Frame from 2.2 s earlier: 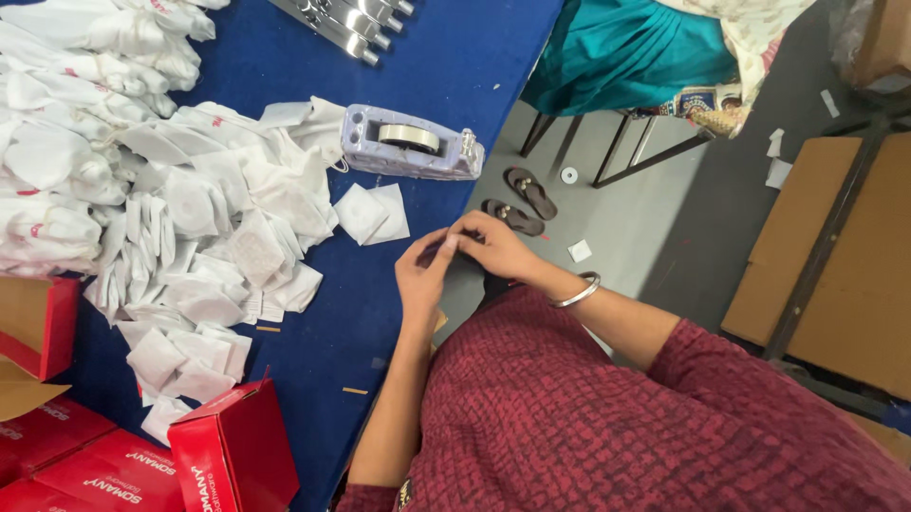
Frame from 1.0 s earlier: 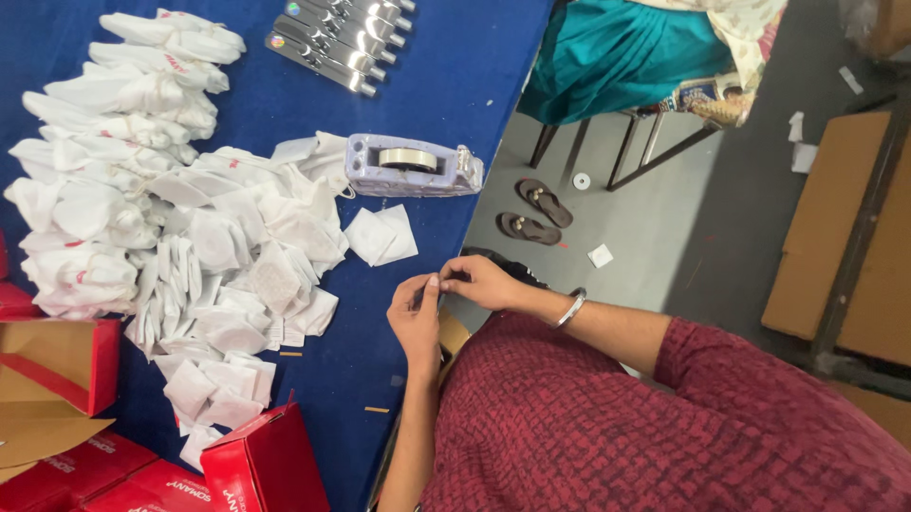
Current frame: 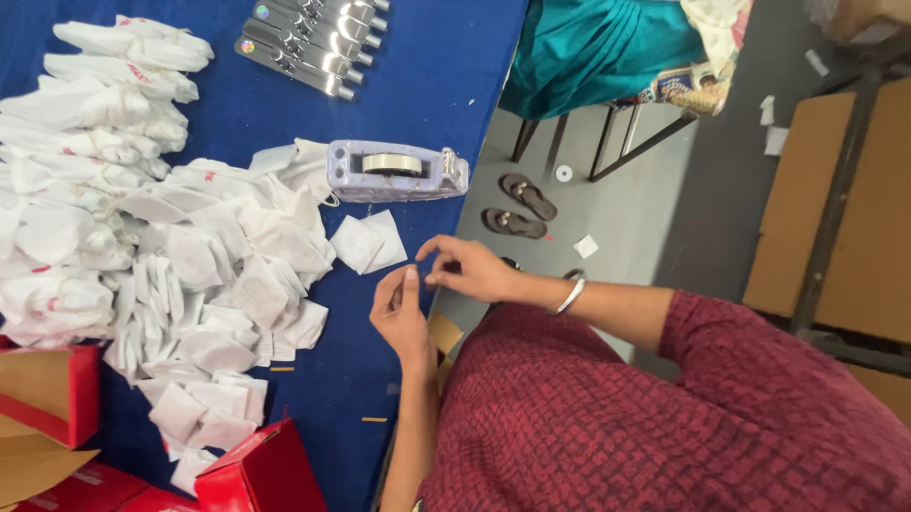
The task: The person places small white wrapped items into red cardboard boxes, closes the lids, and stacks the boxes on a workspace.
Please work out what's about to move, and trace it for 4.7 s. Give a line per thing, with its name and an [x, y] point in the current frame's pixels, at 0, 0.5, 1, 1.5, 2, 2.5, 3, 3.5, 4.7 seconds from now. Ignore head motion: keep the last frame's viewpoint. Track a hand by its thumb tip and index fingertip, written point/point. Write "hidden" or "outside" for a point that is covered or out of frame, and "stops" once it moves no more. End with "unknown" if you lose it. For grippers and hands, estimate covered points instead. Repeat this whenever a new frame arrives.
red cardboard box: [262, 474] [262, 474] [230, 472] [278, 450] [275, 469] [302, 464] [306, 450] [313, 511] outside
left hand: [413, 273]/[412, 268] [310, 351]/[303, 349] [241, 423]/[229, 427] [271, 466]/[268, 472] [274, 487]/[237, 496] [268, 482]/[249, 488] outside outside outside
right hand: [435, 278]/[424, 256] [342, 354]/[324, 321] [276, 416]/[247, 374] [285, 477]/[244, 424] [288, 498]/[246, 443] [305, 474]/[280, 410] [325, 428]/[295, 377] [318, 447]/[277, 423] [332, 419]/[326, 419]

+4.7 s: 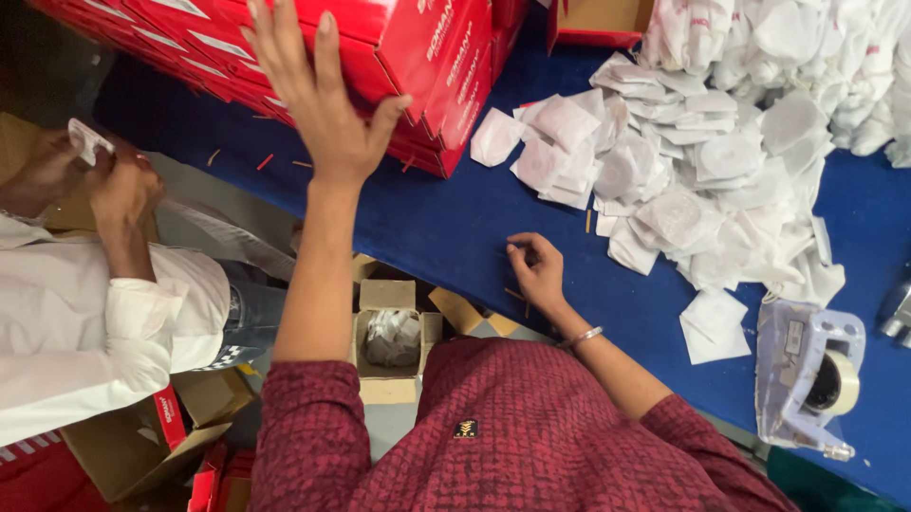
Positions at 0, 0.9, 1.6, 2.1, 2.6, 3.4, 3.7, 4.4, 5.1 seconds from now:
red cardboard box: [391, 43] outside hidden hidden hidden hidden hidden hidden hidden
red cardboard box: hidden outside [655, 34] [508, 238] [509, 237] [512, 216] [509, 219] [518, 218] [527, 217]
flat white pouch: hidden hidden hidden hidden hidden [621, 206] [645, 224] [542, 227] [537, 230]
left hand: [412, 95]/[327, 10] [517, 274]/[507, 250] [502, 262]/[488, 238] [452, 245]/[440, 239] [443, 251]/[428, 238] [508, 275]/[534, 256] [514, 268]/[532, 250] [542, 275]/[542, 258] [544, 267]/[540, 255]
right hand: [512, 247]/[512, 241] [647, 70]/[650, 48] [645, 105]/[646, 86] [494, 304]/[486, 279] [720, 216]/[723, 197] [618, 208]/[621, 201] [662, 191]/[670, 194] [592, 261]/[581, 255] [877, 128]/[903, 126]

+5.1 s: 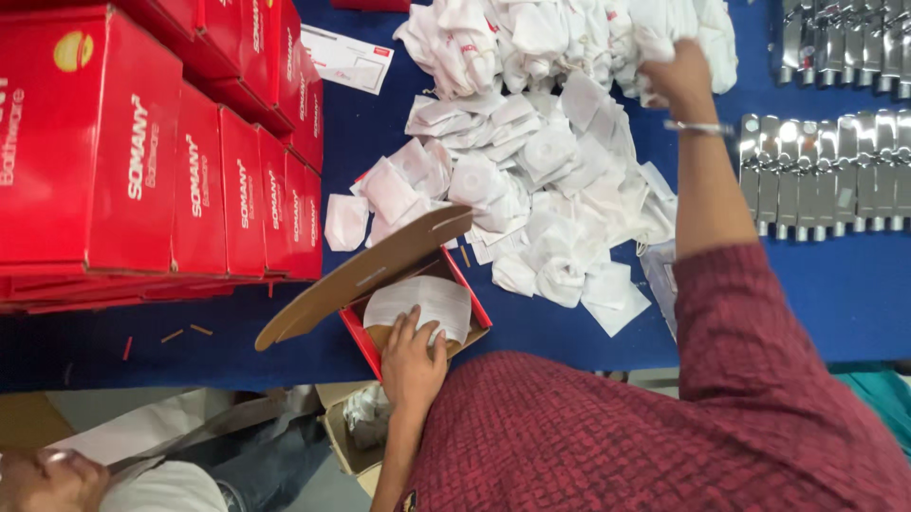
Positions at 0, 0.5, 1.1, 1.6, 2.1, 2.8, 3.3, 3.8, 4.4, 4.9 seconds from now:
red cardboard box: [406, 296] [394, 284] [358, 318] [389, 297] [405, 315] [357, 303] [353, 305] [348, 296] [380, 322] [380, 322]
flat white pouch: [419, 304] [383, 298] hidden hidden hidden hidden hidden hidden hidden hidden
long white wrapped item: [655, 40] [429, 297] [369, 333] [411, 308] hidden hidden hidden hidden hidden hidden
left hand: [441, 334]/[435, 323] [441, 330]/[431, 316] [243, 390]/[219, 390] [352, 330]/[327, 307] [365, 354]/[354, 329] [283, 340]/[267, 335] [283, 342]/[271, 326] [337, 374]/[289, 345] [550, 367]/[558, 344] [641, 364]/[684, 343]
right hand: [642, 65]/[662, 52] [468, 328]/[461, 293] [439, 227]/[456, 193] [464, 279]/[450, 278] [466, 316]/[454, 283] [418, 270]/[410, 259] [414, 265]/[405, 259] [408, 281]/[403, 274] unknown

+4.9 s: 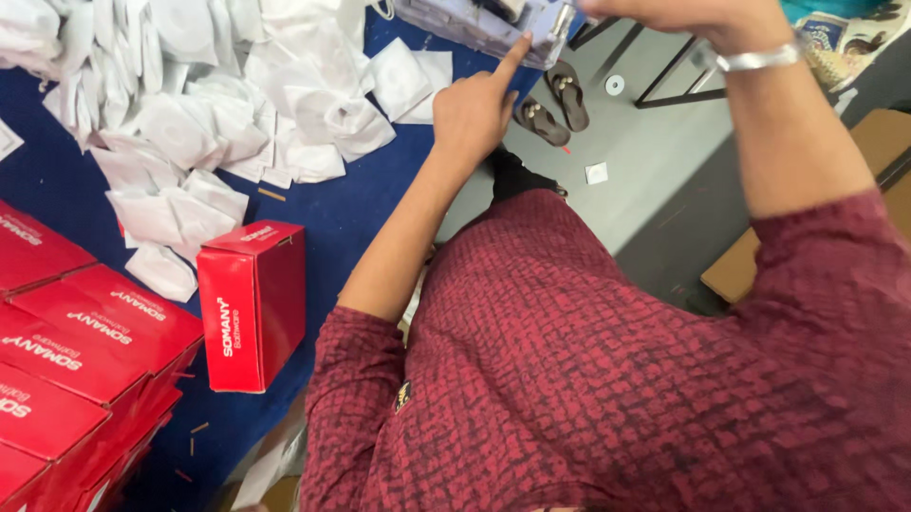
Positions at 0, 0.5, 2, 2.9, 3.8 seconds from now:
red cardboard box: [253, 304] [253, 304] [194, 247] [192, 261] [214, 261]
left hand: [512, 99]/[525, 36] [472, 67]/[465, 27] [143, 318]/[130, 316] [242, 333]/[166, 361] [237, 336]/[171, 363]
right hand: [589, 12]/[598, 13] [514, 82]/[515, 92] [260, 250]/[249, 225] [264, 277]/[263, 268] [268, 273]/[269, 260]

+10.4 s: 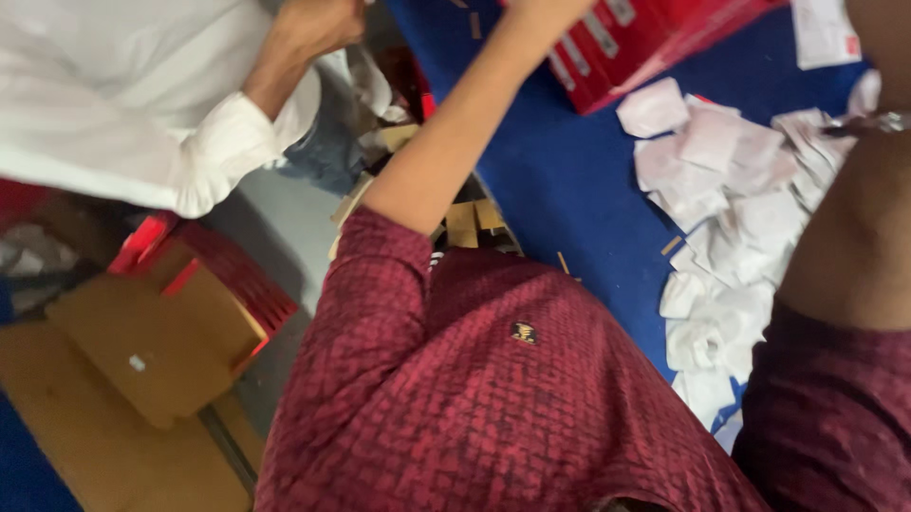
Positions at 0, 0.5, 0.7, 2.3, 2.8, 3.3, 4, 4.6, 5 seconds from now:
red cardboard box: hidden hidden hidden hidden [615, 236] [573, 203] [616, 205] [601, 226] [590, 212]
flat white pouch: hidden hidden hidden hidden hidden hidden [733, 225] [753, 273] [862, 322]

